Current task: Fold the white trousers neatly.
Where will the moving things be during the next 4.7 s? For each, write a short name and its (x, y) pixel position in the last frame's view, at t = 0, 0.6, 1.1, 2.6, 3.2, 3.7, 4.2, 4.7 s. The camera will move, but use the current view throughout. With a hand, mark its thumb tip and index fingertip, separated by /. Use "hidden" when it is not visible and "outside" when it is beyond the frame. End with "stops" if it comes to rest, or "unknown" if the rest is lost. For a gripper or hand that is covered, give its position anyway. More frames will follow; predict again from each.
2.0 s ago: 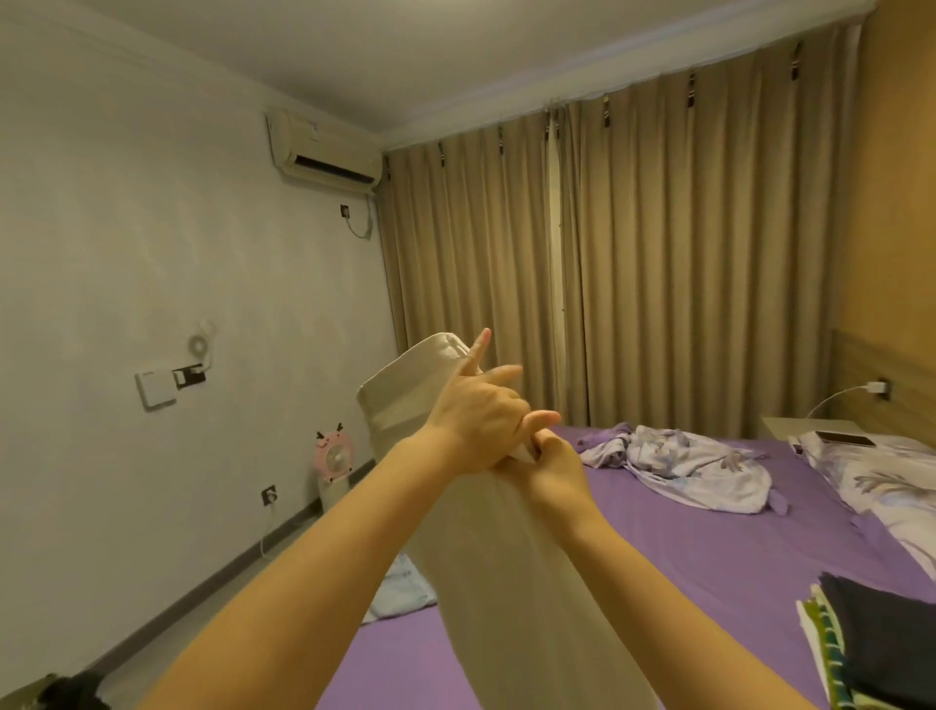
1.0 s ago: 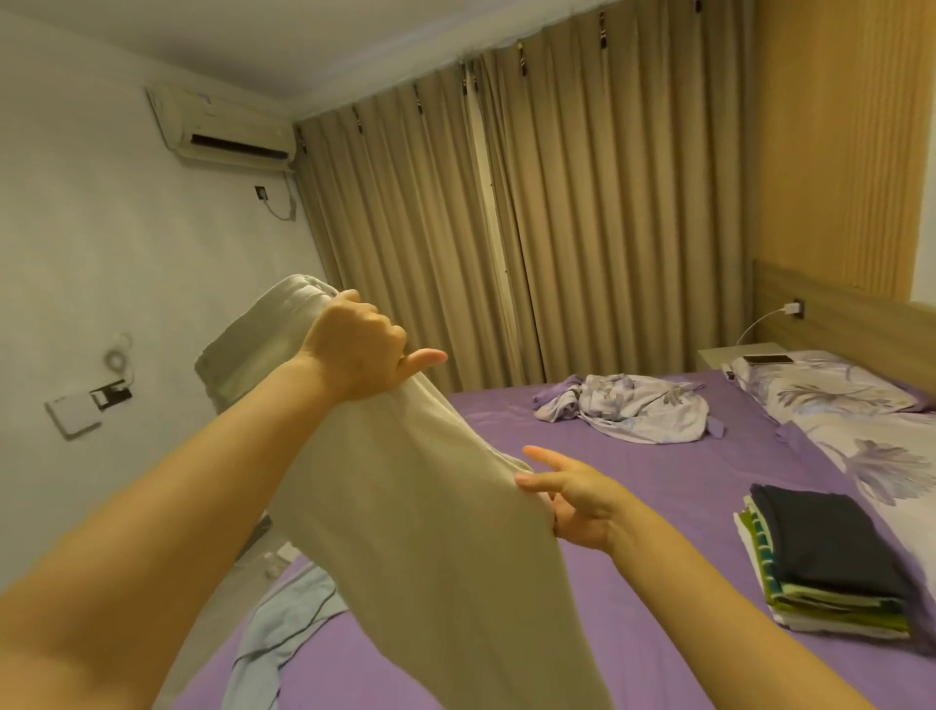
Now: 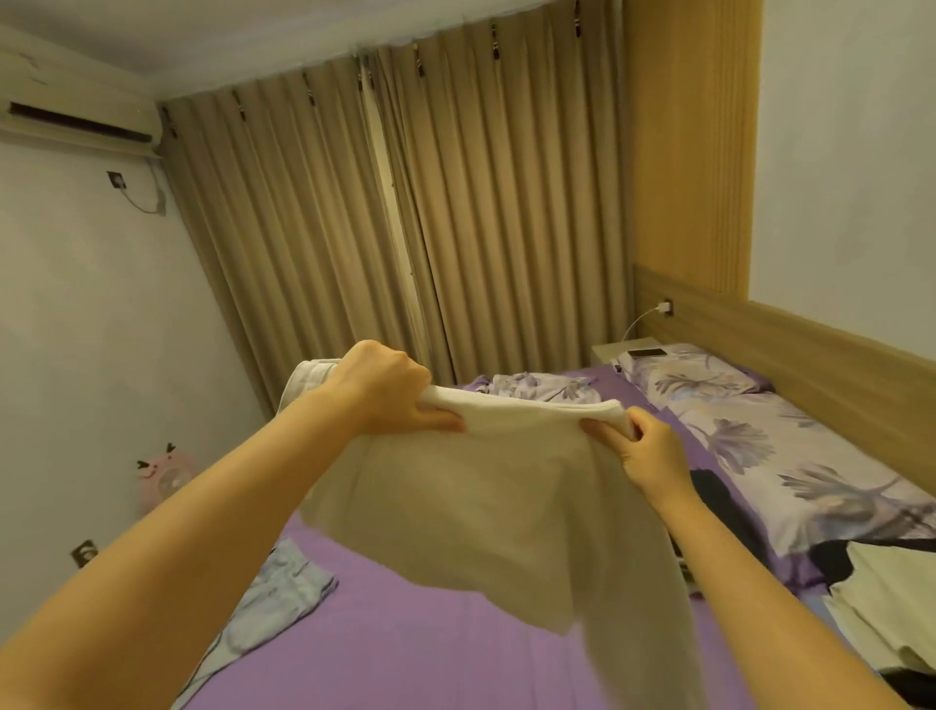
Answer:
white trousers: (548, 527) (467, 625) (420, 657) (424, 657) (469, 679) (468, 614) (490, 601) (479, 610)
left hand: (460, 431)/(407, 397) (376, 543)/(327, 546) (339, 619)/(298, 633) (425, 598)/(424, 598) (537, 631)/(537, 632) (623, 629)/(606, 645) (645, 634)/(633, 636) (652, 645)/(646, 651)
right hand: (588, 418)/(619, 444) (453, 517)/(468, 523) (417, 588)/(420, 601) (530, 621)/(541, 628) (627, 649)/(640, 652) (652, 685)/(665, 700) outside outside

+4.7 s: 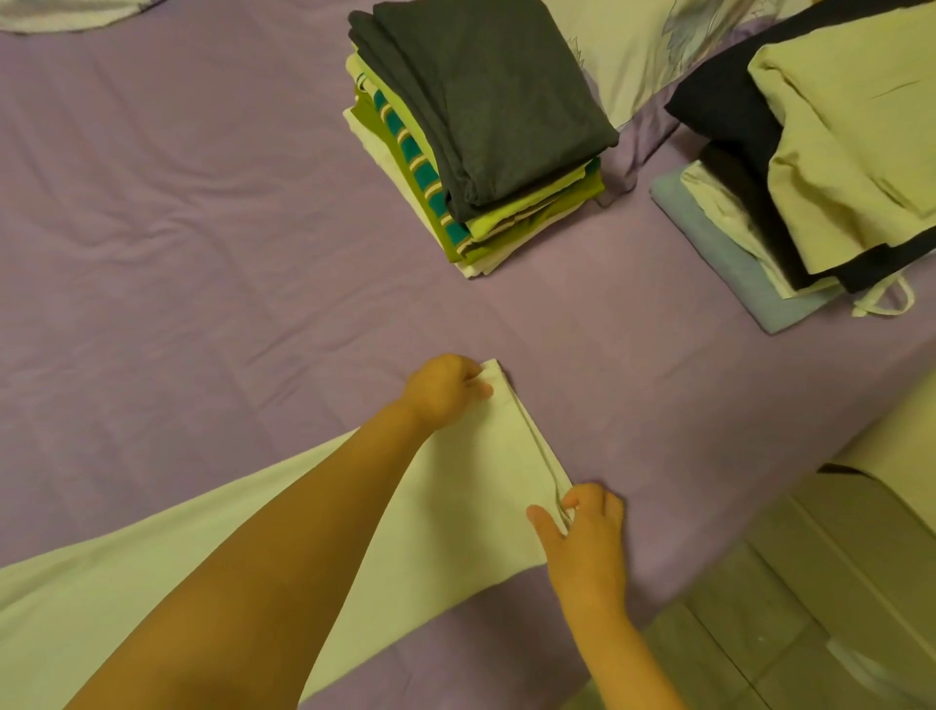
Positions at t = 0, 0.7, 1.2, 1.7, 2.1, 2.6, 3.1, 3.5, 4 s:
white trousers: (139, 578) (216, 563) (201, 602) (249, 565) (166, 631) (97, 686) outside outside outside
left hand: (487, 380)/(477, 386) (463, 381)/(456, 335) (347, 517)/(324, 494) (193, 686)/(161, 643) outside outside outside outside outside
right hand: (533, 506)/(561, 507) (580, 379)/(608, 393) (491, 408)/(516, 382) (257, 613)/(305, 561) outside outside outside outside outside/(57, 705)

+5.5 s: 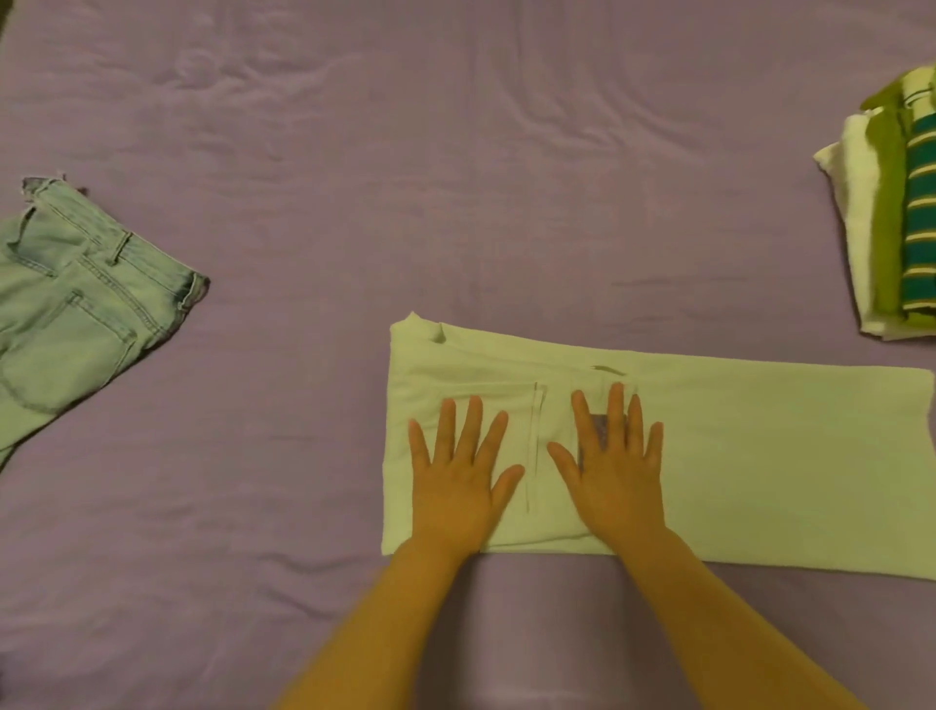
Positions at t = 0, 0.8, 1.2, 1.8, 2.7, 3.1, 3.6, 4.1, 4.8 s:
white trousers: (673, 457) (907, 577) outside (923, 469) outside (873, 490) (836, 488) (880, 474) outside
left hand: (518, 464)/(494, 416) (588, 403)/(624, 391) (809, 518)/(760, 443) (715, 515)/(677, 489) (747, 569)/(746, 561) (726, 568)/(720, 553) (679, 588)/(675, 581) (732, 494)/(691, 454) (740, 460)/(709, 442)
right hand: (554, 446)/(581, 397) (664, 431)/(659, 389) outside (860, 474)/(858, 433) (758, 543)/(752, 528) (659, 362)/(662, 340) (654, 339)/(659, 345) (817, 539)/(803, 476) outside

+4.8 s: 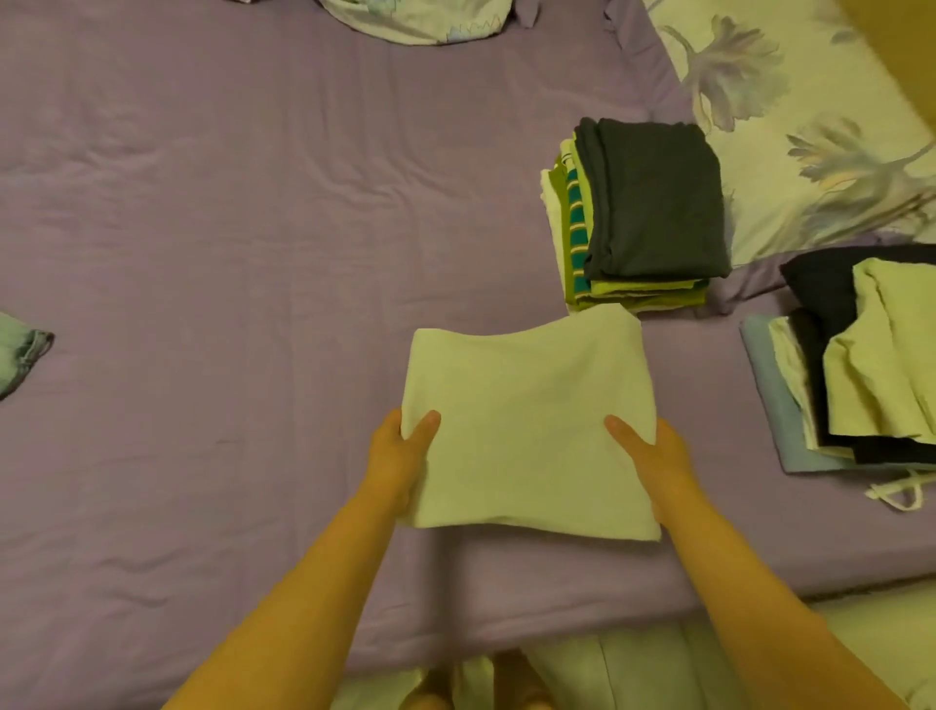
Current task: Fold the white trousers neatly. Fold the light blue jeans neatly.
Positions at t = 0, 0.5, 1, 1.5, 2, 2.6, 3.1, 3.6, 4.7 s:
white trousers: (529, 427) (648, 415) outside outside outside outside stops
left hand: (435, 411)/(427, 404) (482, 375)/(482, 367) (840, 313)/(827, 305) outside outside (629, 565)/(574, 524) outside outside outside
right hand: (609, 415)/(614, 406) (846, 385)/(827, 366) outside outside outside (652, 492)/(616, 440) outside outside outside

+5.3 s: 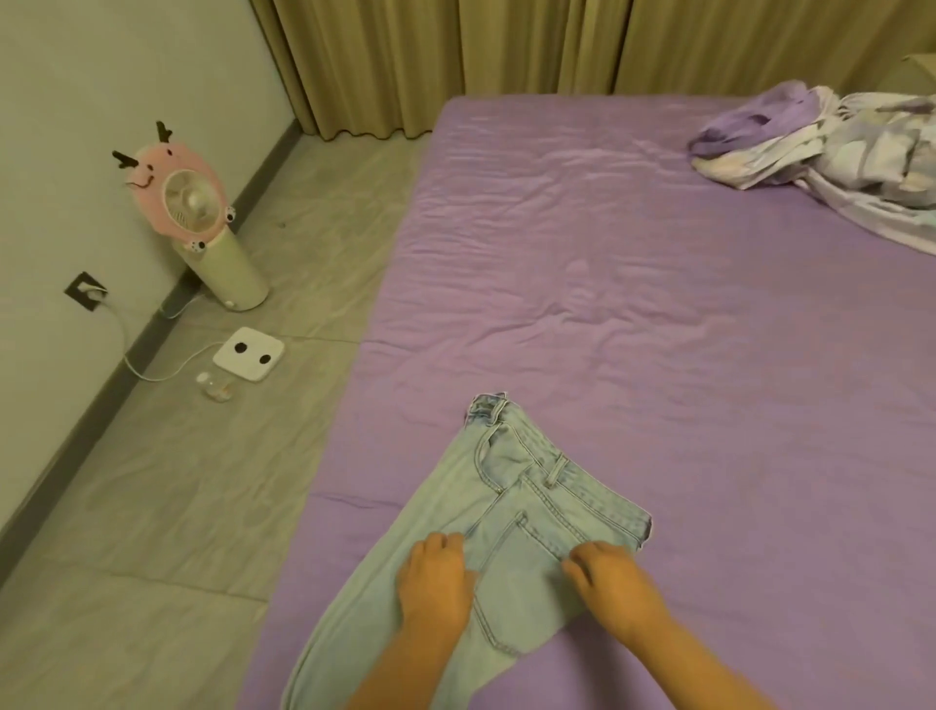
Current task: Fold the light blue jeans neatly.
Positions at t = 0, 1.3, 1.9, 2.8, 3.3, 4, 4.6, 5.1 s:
light blue jeans: (475, 571) hidden hidden hidden hidden outside outside outside
left hand: (473, 560)/(459, 532) outside/(933, 345) unknown

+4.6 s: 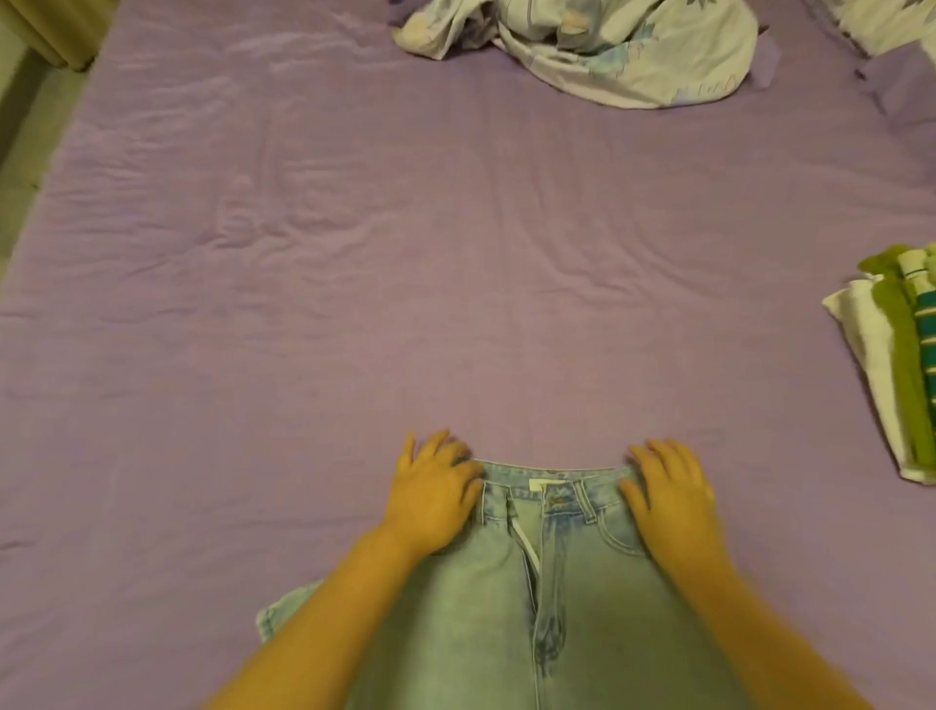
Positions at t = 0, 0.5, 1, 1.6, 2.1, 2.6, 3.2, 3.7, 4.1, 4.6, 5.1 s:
light blue jeans: (526, 622) (529, 603) (535, 635) (538, 680) (534, 683) (532, 670) (532, 664) (534, 650) (535, 659) outside outside
left hand: (481, 476)/(479, 460) (513, 489)/(526, 458) (523, 550)/(533, 529) (544, 606)/(546, 586) (534, 585)/(531, 587) (536, 547)/(533, 549) (532, 497)/(517, 470) (526, 493)/(516, 492) (530, 481)/(525, 501) (626, 628)/(618, 629) outside
right hand: (625, 484)/(634, 456) (552, 492)/(549, 479) (548, 536)/(549, 492) (541, 635)/(557, 588) (537, 640)/(553, 594) (536, 642)/(549, 591) (531, 631)/(543, 570) (545, 496)/(539, 464) (549, 492)/(538, 486) (641, 626)/(618, 606) outside

